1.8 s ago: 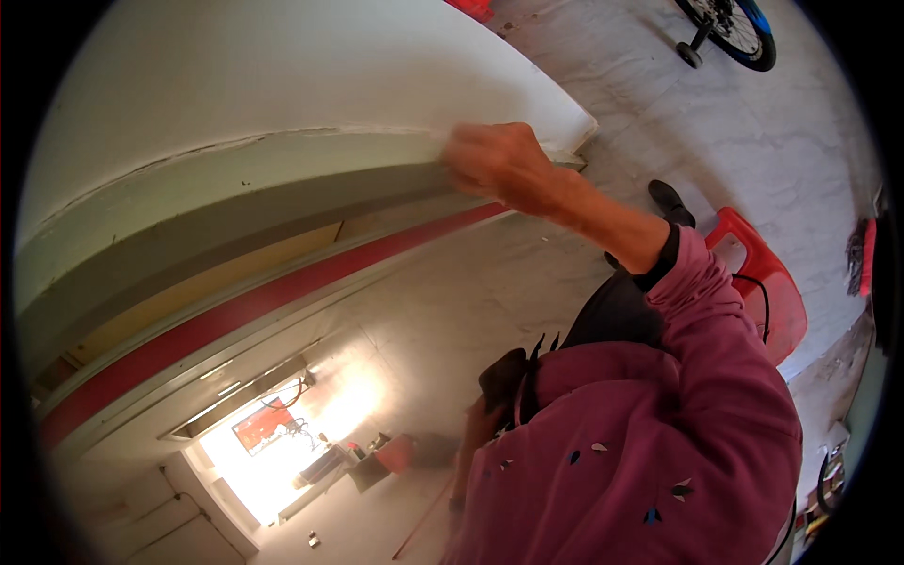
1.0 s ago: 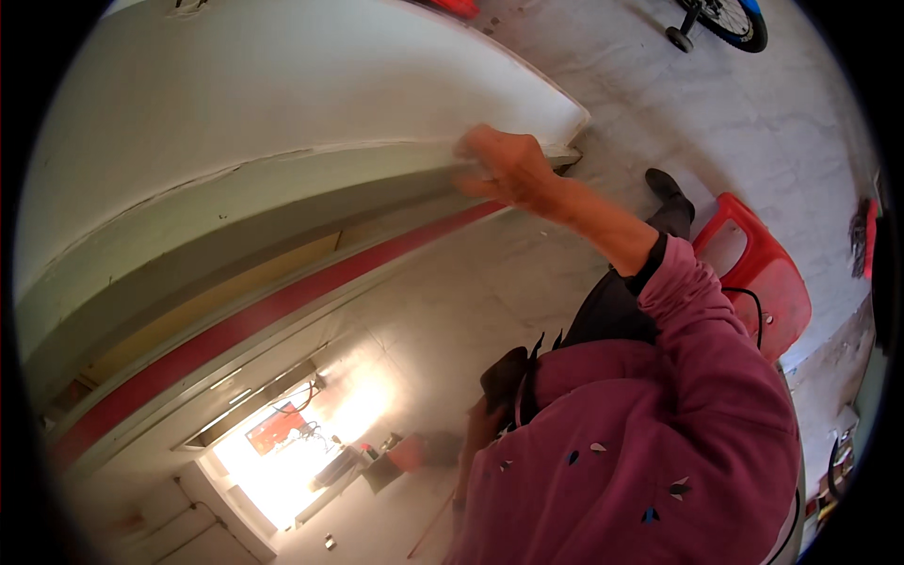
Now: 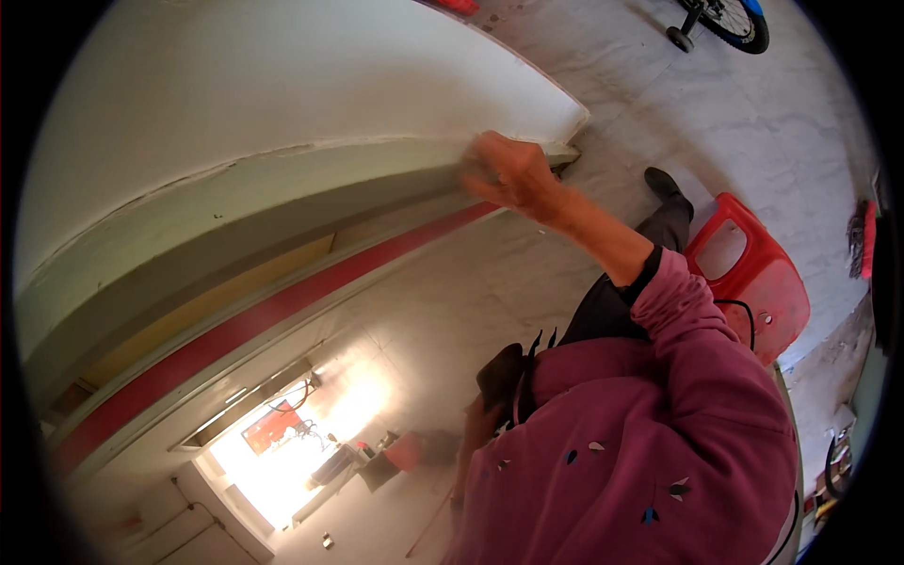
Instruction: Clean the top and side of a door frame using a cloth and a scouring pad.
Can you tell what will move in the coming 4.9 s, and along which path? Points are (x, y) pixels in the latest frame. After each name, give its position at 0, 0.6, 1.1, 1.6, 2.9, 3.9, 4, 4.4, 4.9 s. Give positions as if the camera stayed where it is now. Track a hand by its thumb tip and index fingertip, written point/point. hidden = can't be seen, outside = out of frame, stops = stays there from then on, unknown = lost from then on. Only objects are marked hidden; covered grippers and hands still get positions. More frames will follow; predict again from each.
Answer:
dark brown cloth: (500, 371) (502, 372) (504, 373) (501, 375) (513, 379) (513, 370) (514, 368) (510, 365) (515, 359)
small scouring pad with clear plastic scraps: (476, 168) (477, 173) (476, 175) (485, 171) (580, 169) (525, 177) (532, 170) (526, 184) (526, 174)
right hand: (472, 169)/(479, 160) (472, 166)/(476, 159) (468, 169)/(474, 162) (480, 165)/(486, 160) (575, 170)/(578, 151) (525, 163)/(524, 162) (533, 148)/(531, 153) (516, 162)/(526, 170) (520, 157)/(521, 160)

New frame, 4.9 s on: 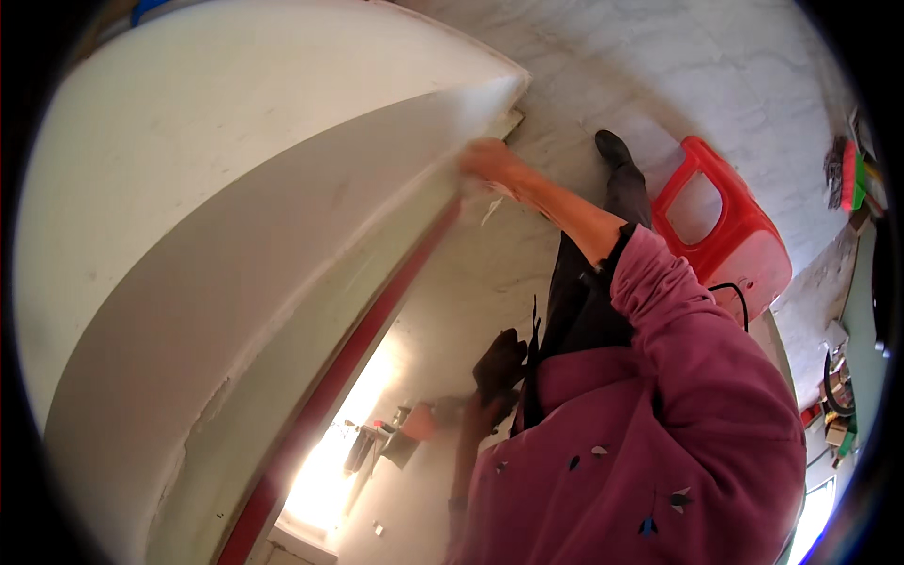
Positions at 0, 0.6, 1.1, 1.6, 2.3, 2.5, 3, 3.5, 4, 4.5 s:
dark brown cloth: (500, 362) (489, 356) (481, 359) (484, 363) (488, 363) (489, 361) (490, 357) stops
small scouring pad with clear plastic scraps: (473, 184) (475, 181) (464, 182) (474, 176) (468, 185) (478, 168) (479, 206) (487, 189) (468, 193) (471, 211)
left hand: (501, 394)/(494, 382) (489, 393)/(479, 377) (482, 395)/(471, 379) (484, 398)/(473, 383) (489, 399)/(482, 384) (488, 398)/(480, 383) (491, 393)/(481, 378) (494, 393)/(487, 379) unknown

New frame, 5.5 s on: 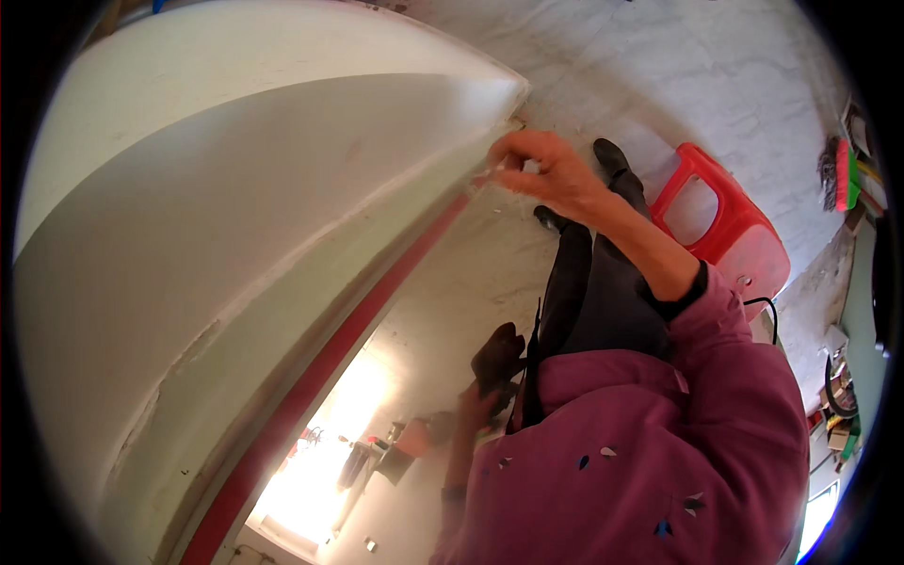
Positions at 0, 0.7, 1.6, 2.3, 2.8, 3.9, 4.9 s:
small scouring pad with clear plastic scraps: (500, 172) hidden hidden (466, 160) (450, 180) (457, 168) (458, 169)
right hand: (501, 171)/(502, 162) (453, 183)/(450, 179) (452, 187)/(444, 177) (454, 162)/(449, 154) (445, 181)/(441, 173) (451, 172)/(448, 161) (448, 171)/(444, 161)

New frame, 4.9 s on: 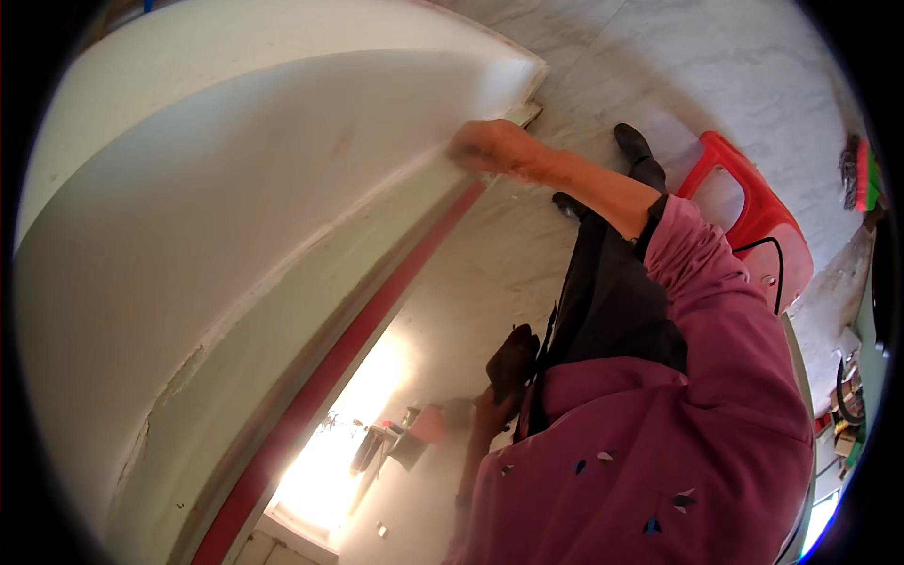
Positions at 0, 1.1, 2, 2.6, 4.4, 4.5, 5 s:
small scouring pad with clear plastic scraps: (472, 157) (475, 154) (489, 132) (538, 122) (533, 160) (527, 151) (458, 175)
right hand: (461, 160)/(456, 149) (469, 159)/(468, 154) (479, 130)/(481, 129) (531, 91)/(531, 99) (517, 152)/(509, 139) (514, 155)/(505, 141) (461, 167)/(445, 161)

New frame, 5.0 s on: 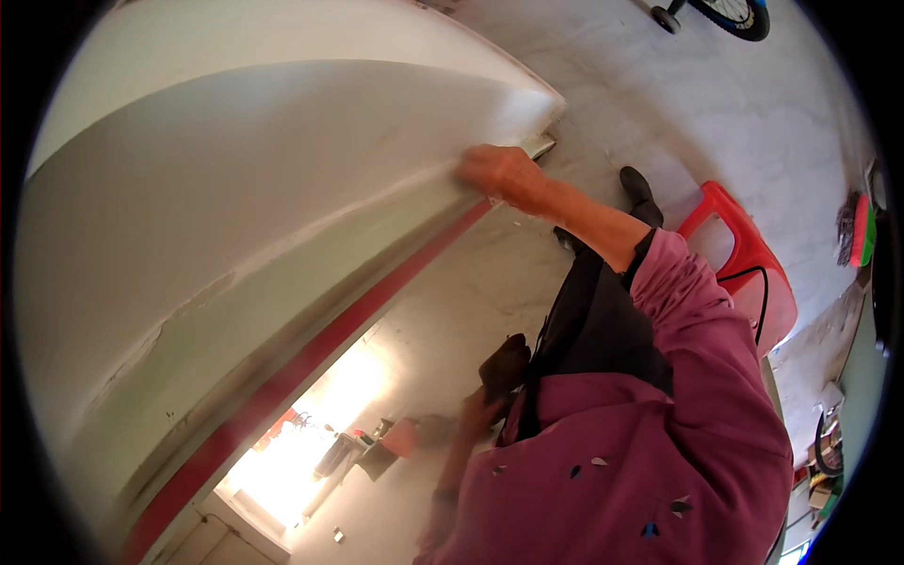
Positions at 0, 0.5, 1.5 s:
dark brown cloth: (504, 366) (504, 368) (543, 359)
left hand: (505, 395)/(497, 383) (510, 397)/(501, 388) (558, 385)/(548, 378)
right hand: (477, 178)/(464, 171) (473, 170)/(475, 170) (473, 167)/(483, 169)

